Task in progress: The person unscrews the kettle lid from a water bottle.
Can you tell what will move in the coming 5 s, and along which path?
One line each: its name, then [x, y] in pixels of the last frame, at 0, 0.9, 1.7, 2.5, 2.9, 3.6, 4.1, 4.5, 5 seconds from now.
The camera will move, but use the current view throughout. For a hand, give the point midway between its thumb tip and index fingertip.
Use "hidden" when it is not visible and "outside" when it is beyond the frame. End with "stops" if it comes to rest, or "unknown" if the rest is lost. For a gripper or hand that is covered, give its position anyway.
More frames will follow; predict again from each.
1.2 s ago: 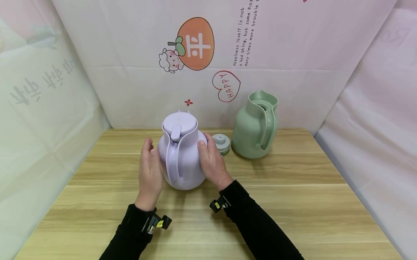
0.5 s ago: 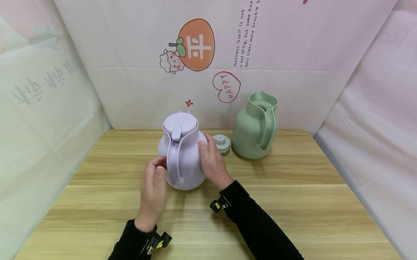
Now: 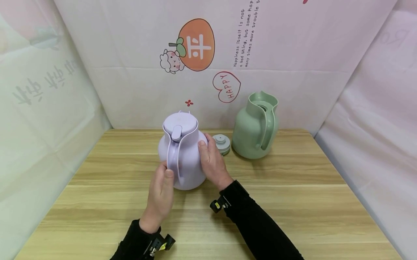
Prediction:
left hand: [177, 166] [188, 167] [188, 166] [188, 165] [188, 164] [188, 162] [188, 161] [186, 163] [184, 165]
right hand: [207, 136] [207, 136] [205, 135] [213, 116] [197, 105] [173, 122] [175, 126] stops

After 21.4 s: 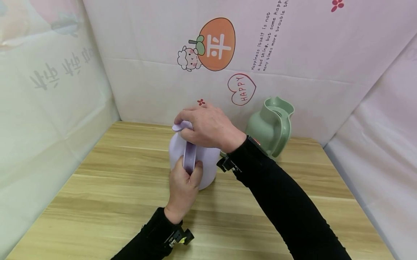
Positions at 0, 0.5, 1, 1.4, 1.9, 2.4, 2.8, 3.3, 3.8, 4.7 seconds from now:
right hand: [185, 128] [187, 129] [187, 121] [191, 124] [189, 121] [187, 122] [187, 123] [186, 124] [184, 125] [182, 123]

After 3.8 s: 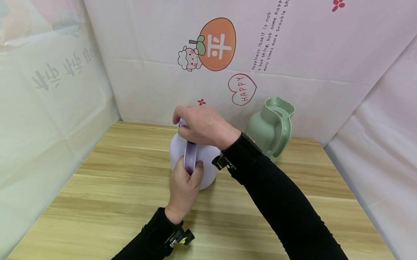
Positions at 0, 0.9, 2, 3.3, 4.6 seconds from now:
right hand: [185, 125] [182, 123] [194, 126] [187, 127] [195, 123]

